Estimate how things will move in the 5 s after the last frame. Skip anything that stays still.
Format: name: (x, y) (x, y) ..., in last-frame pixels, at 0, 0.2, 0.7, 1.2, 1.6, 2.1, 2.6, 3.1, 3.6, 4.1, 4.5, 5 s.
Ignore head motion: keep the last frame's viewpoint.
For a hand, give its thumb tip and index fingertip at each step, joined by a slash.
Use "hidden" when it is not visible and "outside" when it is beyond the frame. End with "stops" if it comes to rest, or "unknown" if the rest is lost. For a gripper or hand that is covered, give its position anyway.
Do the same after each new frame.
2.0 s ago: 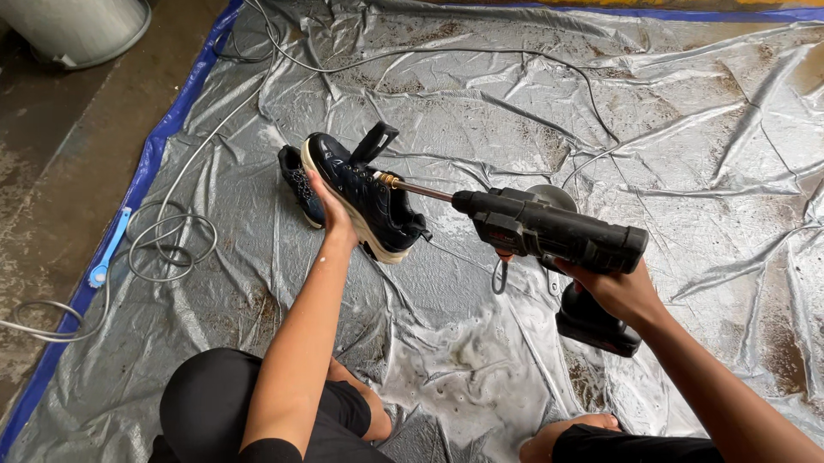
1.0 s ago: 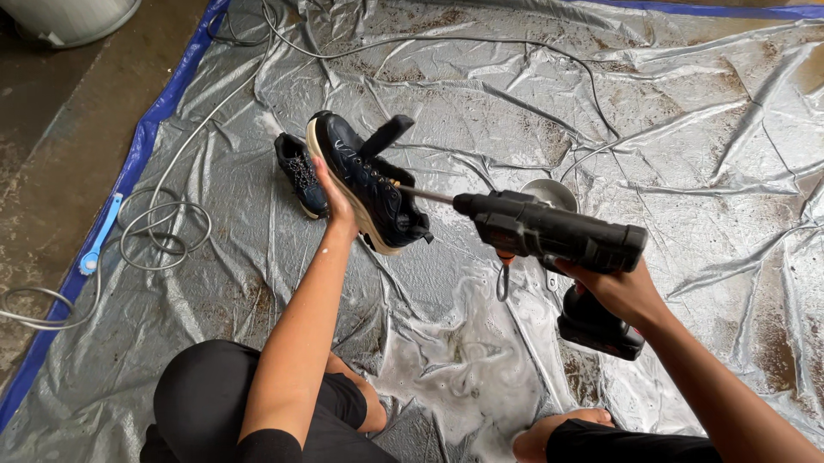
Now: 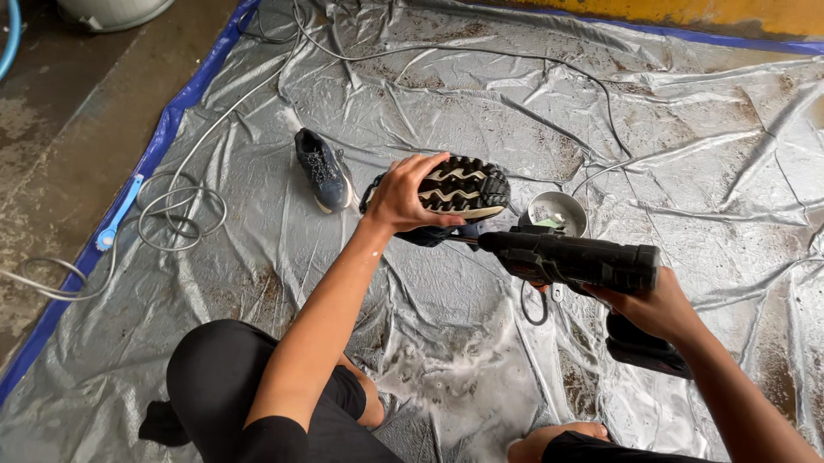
navy sneaker with cream and black sole: (435, 199) (435, 193) (407, 183) (409, 181) (394, 176) (392, 173) (393, 178) (399, 179) (412, 189) (418, 191) (408, 185) (400, 176)
black cordless pressure washer gun: (569, 264) (582, 261) (584, 258) (568, 257) (571, 250) (573, 252) (587, 250) (580, 254) (579, 256) (578, 257) (598, 248) (582, 253)
left hand: (460, 231)/(448, 160) (448, 207)/(434, 153) (396, 168)/(398, 149) (399, 166)/(411, 149) (371, 150)/(391, 173) (361, 149)/(363, 173) (362, 154)/(372, 163) (381, 156)/(372, 180) (420, 167)/(411, 159) (445, 194)/(413, 150) (409, 159)/(416, 163) (370, 138)/(380, 142)
right hand: (593, 297)/(592, 282) (601, 295)/(608, 292) (597, 292)/(596, 274) (573, 285)/(587, 303) (579, 283)/(587, 282) (588, 293)/(589, 272) (595, 285)/(595, 285) (596, 292)/(593, 282) (593, 292)/(598, 294) (592, 290)/(597, 294) (607, 283)/(608, 276) (591, 290)/(594, 294)

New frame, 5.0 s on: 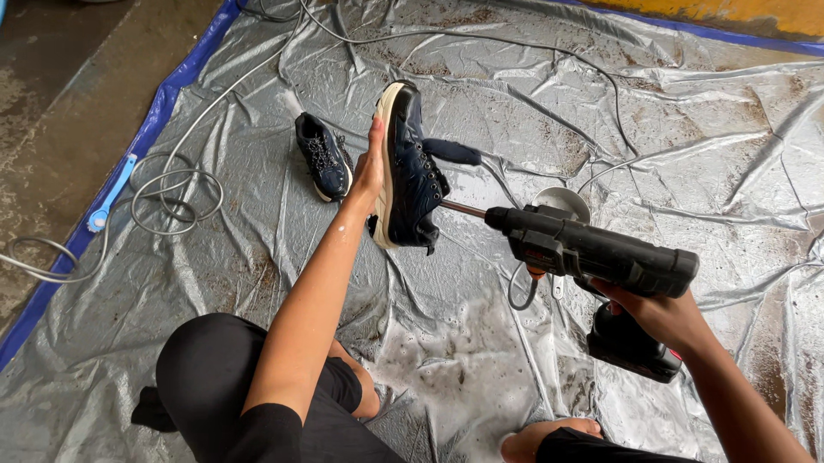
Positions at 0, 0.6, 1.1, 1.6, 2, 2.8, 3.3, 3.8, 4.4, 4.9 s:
navy sneaker with cream and black sole: (407, 167) (403, 166) (415, 172) (421, 171) (429, 176) (392, 165) (400, 172) (407, 173) (415, 178) (405, 173)
black cordless pressure washer gun: (592, 253) (583, 254) (584, 253) (570, 251) (567, 257) (565, 262) (561, 269) (559, 267) (577, 253) (579, 254)
left hand: (378, 127)/(386, 131) (377, 141)/(381, 177) (404, 171)/(403, 136) (429, 188)/(417, 129) (440, 191)/(424, 136) (353, 128)/(382, 121) (394, 149)/(391, 171) (414, 160)/(400, 142) (417, 156)/(405, 144) (394, 143)/(386, 174)
right hand: (601, 292)/(602, 295) (597, 295)/(598, 270) (593, 293)/(595, 267) (579, 283)/(593, 299) (569, 279)/(580, 287) (581, 301)/(586, 303) (587, 307)/(592, 307) (574, 295)/(581, 298) (583, 290)/(592, 306) (582, 290)/(592, 309)

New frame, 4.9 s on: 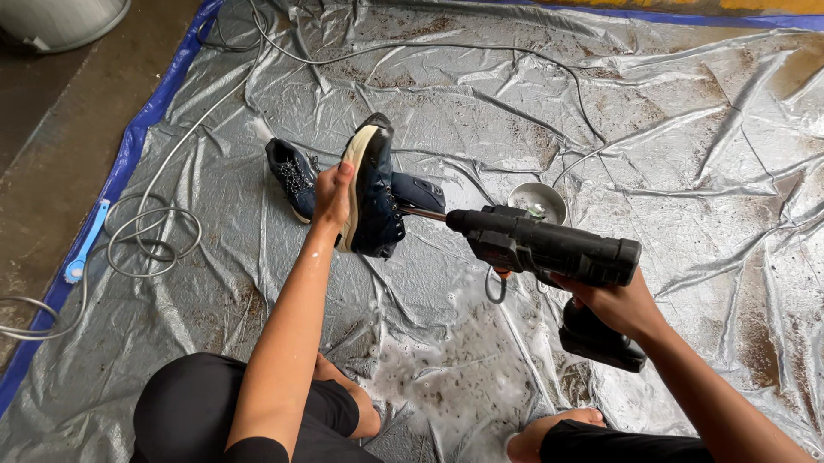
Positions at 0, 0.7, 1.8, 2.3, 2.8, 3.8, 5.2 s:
navy sneaker with cream and black sole: (371, 188) (359, 185) (406, 207) (374, 198) (357, 212) (327, 236) (316, 237)
black cordless pressure washer gun: (546, 248) (548, 246) (579, 260) (634, 262) (579, 290) (562, 289) (561, 289)
left hand: (355, 160)/(352, 191) (317, 154)/(330, 144) (435, 223)/(409, 181) (364, 165)/(362, 180) (377, 187)/(313, 192) (359, 243)/(300, 223) (359, 261)/(327, 207)
right hand: (553, 284)/(566, 301) (553, 282)/(563, 296) (602, 293)/(605, 274) (659, 302)/(676, 287) (613, 334)/(627, 339) (593, 335)/(599, 330) (583, 332)/(588, 320)

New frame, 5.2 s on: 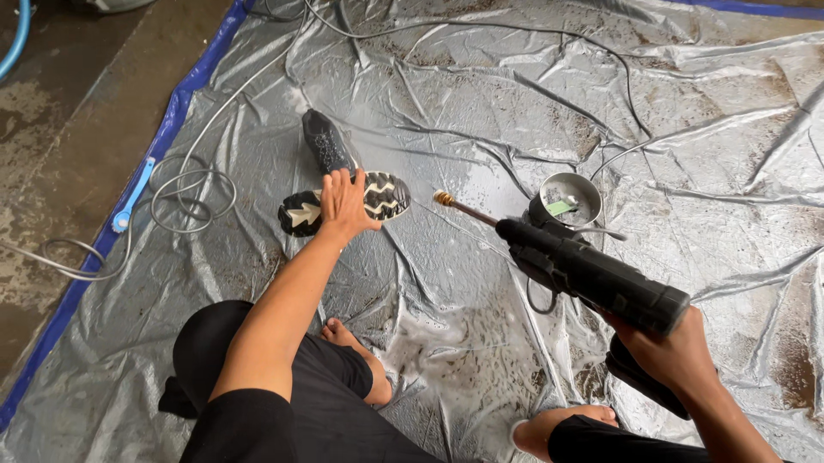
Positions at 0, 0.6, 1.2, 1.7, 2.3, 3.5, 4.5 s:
navy sneaker with cream and black sole: (345, 205) (347, 206) (401, 174) (431, 179) (430, 197) (375, 205) (392, 211)
black cordless pressure washer gun: (590, 275) (572, 277) (723, 239) (747, 253) (760, 253) (548, 262) (563, 277)
left hand: (385, 232)/(358, 176) (393, 229)/(361, 174) (435, 217)/(428, 138) (437, 175)/(423, 150) (456, 178)/(418, 179) (391, 185)/(322, 211) (411, 209)/(363, 183)
right hand: (608, 320)/(615, 309) (594, 321)/(602, 324) (686, 260)/(702, 263) (717, 272)/(727, 273) (736, 269)/(750, 279) (574, 313)/(578, 299) (591, 324)/(588, 306)

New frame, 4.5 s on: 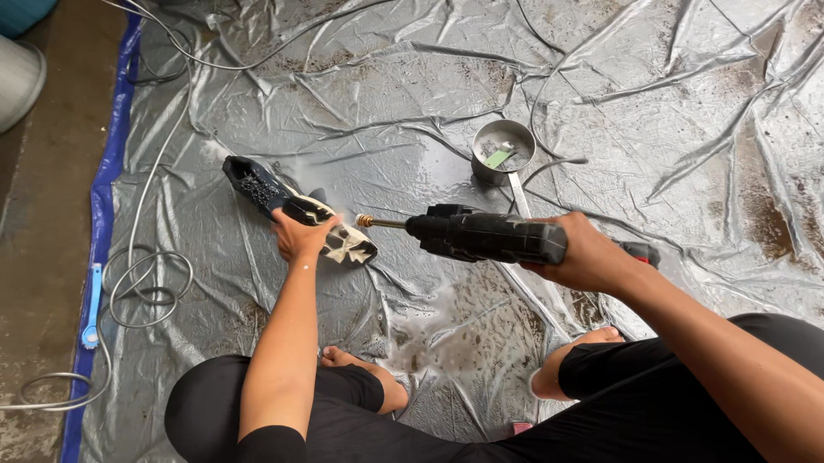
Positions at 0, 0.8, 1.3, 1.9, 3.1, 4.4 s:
navy sneaker with cream and black sole: (324, 231) (360, 210) (377, 216) (369, 218) (357, 226) (357, 224)
black cordless pressure washer gun: (489, 238) (497, 213) (464, 207) (464, 223) (450, 227) (455, 227)
left hand: (341, 223)/(285, 216) (372, 226)/(396, 239) (396, 237)/(385, 253) (374, 231)/(366, 246) (365, 244)/(357, 257) (374, 242)/(364, 253)
right hand: (528, 273)/(522, 256) (506, 249)/(528, 256) (464, 240)/(490, 228) (484, 257)/(508, 254) (472, 255)/(498, 252) (478, 255)/(502, 257)

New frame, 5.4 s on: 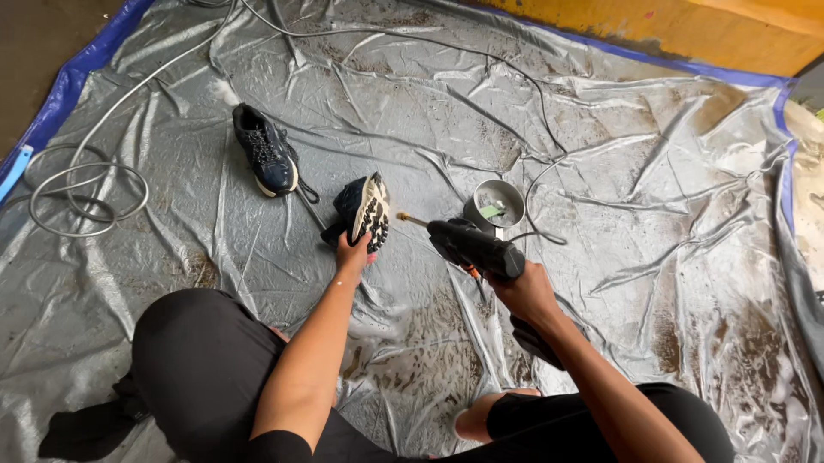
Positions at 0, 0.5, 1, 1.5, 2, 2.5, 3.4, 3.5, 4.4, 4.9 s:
navy sneaker with cream and black sole: (364, 213) (367, 215) (377, 215) (383, 213) (380, 204) (400, 155) (466, 196) (466, 213) (407, 228) (427, 228)
black cordless pressure washer gun: (476, 250) (563, 240) (726, 323) (639, 304) (608, 297) (591, 312) stops
left hand: (372, 233)/(350, 233) (369, 230)/(345, 233) (377, 233)/(358, 243) (381, 234)/(360, 246) (384, 217)/(357, 221) (356, 115)/(352, 140) (392, 168)/(411, 218) (407, 192)/(417, 187) (419, 164)/(422, 198) (408, 175)/(432, 192)
right hand: (488, 279)/(504, 287) (554, 271)/(567, 286) (706, 311)/(717, 324) (644, 294)/(618, 302) (590, 286)/(577, 299) (545, 217)/(557, 202) (536, 158)/(506, 150) (532, 150)/(510, 138) (469, 172)/(448, 162) (472, 150)/(446, 132)

